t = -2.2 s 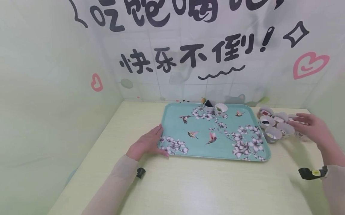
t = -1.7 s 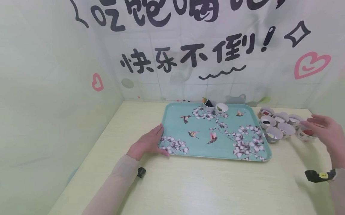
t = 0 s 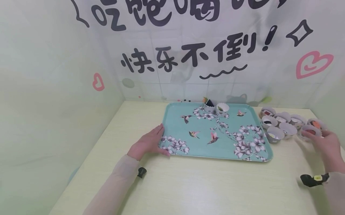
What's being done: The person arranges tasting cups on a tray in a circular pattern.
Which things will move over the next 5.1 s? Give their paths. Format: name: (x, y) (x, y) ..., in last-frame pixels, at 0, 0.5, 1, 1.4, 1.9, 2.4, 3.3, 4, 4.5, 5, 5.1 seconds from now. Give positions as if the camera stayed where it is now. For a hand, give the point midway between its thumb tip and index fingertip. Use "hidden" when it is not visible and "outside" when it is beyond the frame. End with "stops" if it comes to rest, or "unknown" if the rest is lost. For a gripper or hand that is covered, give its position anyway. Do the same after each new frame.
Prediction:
small cup with red food: (310, 134) (310, 134) (309, 134) (308, 134) (309, 130) (312, 130) (307, 127) (289, 122) (272, 117) (256, 116) (254, 115)
right hand: (307, 132) (307, 132) (307, 132) (306, 132) (301, 130) (306, 126) (302, 123) (286, 120) (268, 115) (252, 113) (249, 113)

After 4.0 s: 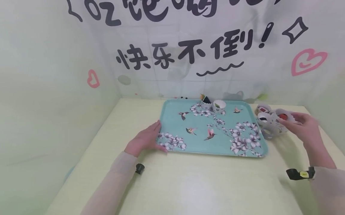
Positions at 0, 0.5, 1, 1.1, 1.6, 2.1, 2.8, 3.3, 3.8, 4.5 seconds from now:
small cup with red food: (284, 119) (267, 114) (252, 113) (250, 112) (241, 112) (235, 113) (229, 114) stops
right hand: (281, 117) (264, 112) (248, 110) (245, 110) (237, 110) (231, 111) (226, 112) (227, 112) (232, 112) (246, 115)

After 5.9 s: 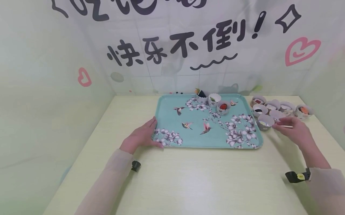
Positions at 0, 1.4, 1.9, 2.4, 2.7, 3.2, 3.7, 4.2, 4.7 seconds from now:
small cup with pale yellow food: (265, 122) (266, 123) (267, 120) (254, 117) (244, 116) (234, 116) (229, 118) (226, 118) (225, 118)
right hand: (271, 123) (263, 121) (264, 118) (250, 114) (240, 113) (230, 115) (225, 117) stops

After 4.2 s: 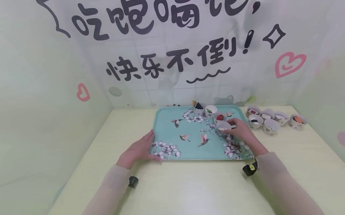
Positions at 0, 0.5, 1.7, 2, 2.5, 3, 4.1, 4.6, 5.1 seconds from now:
small cup with white and purple food: (271, 127) (271, 127) (271, 127) (271, 127) (271, 127) (272, 128) (270, 129) (263, 129) (246, 134)
right hand: (220, 126) (220, 126) (267, 118) (272, 120) (274, 121) (271, 124) (268, 126) (260, 127) (241, 131)

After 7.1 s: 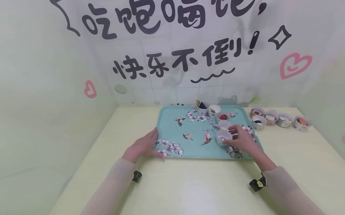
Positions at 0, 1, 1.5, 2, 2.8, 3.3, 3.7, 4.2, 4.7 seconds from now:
right hand: (220, 135) (232, 129) (243, 124) (255, 122) (260, 122) stops

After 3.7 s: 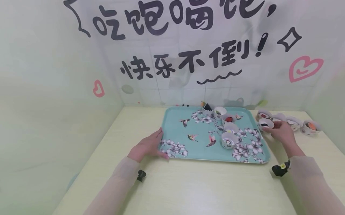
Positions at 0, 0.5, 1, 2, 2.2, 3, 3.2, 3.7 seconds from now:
small cup with dark food piece: (266, 125) (266, 125) (266, 125) (269, 127) (270, 126) (264, 130) (261, 130) (247, 133)
right hand: (264, 125) (264, 125) (265, 124) (269, 125) (269, 124) (262, 128) (259, 129) (245, 131)

